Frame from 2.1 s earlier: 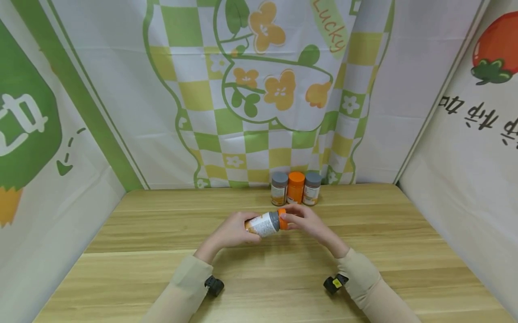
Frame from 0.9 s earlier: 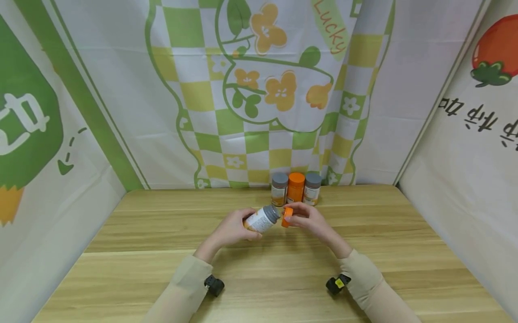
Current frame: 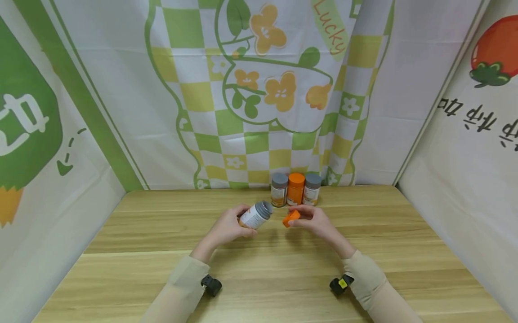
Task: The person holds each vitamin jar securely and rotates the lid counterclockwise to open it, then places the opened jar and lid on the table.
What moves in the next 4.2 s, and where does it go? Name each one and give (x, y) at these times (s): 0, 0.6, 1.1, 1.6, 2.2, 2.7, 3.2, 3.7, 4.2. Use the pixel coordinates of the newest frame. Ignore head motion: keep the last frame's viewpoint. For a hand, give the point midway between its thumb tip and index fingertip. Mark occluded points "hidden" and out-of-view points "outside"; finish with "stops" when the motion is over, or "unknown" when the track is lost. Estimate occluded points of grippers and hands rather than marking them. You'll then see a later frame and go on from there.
gray vitamin jar with white label: (255, 215) (250, 213) (246, 212) (240, 210) (234, 208) (228, 205) (225, 203) (222, 204) (218, 203)
orange jar lid: (291, 218) (298, 219) (303, 219) (307, 217) (314, 214) (320, 213) (325, 211) (329, 209) (334, 207)
left hand: (250, 220) (245, 218) (241, 216) (236, 214) (229, 213) (224, 209) (223, 206) (220, 206) (215, 203)
right hand: (282, 213) (288, 213) (291, 214) (295, 215) (301, 213) (308, 211) (313, 209) (317, 206) (321, 204)

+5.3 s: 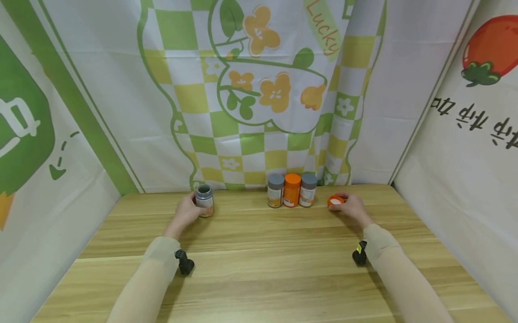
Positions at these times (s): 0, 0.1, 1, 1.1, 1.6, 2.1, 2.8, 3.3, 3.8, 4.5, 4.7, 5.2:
left hand: (203, 201) (201, 201) (196, 199) (196, 198) (194, 197) (196, 198) (197, 198) (194, 194) (193, 192) (204, 196) (210, 197) (224, 194)
right hand: (324, 199) (325, 199) (331, 195) (331, 195) (332, 196) (331, 197) (332, 198) (333, 197) (336, 197) (328, 203) (324, 204) (315, 204)

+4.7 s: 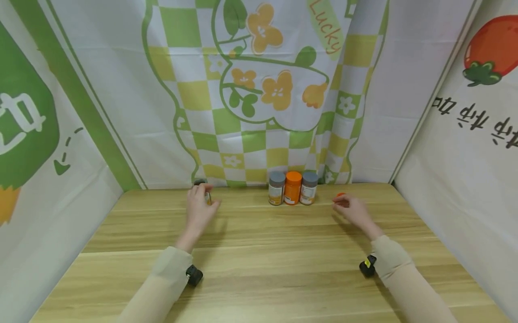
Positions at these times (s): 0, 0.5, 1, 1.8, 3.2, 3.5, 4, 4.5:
left hand: (212, 193) (225, 191) (237, 190) (250, 190) (269, 190) (270, 189) (269, 190) (263, 193)
right hand: (325, 202) (316, 202) (304, 204) (294, 205) (289, 214) stops

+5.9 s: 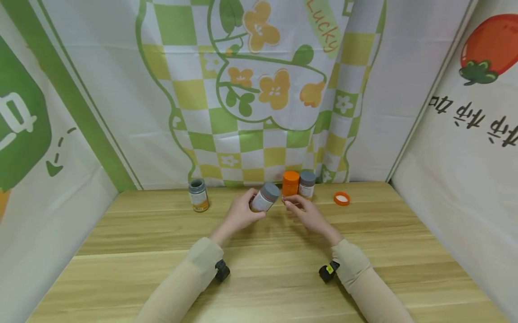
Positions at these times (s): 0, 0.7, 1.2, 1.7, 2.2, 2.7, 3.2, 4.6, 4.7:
vitamin jar with gray lid: (264, 199) (268, 205) (271, 209) (273, 211) stops
left hand: (257, 203) (258, 210) (260, 215) (261, 216) (262, 216) (262, 217) stops

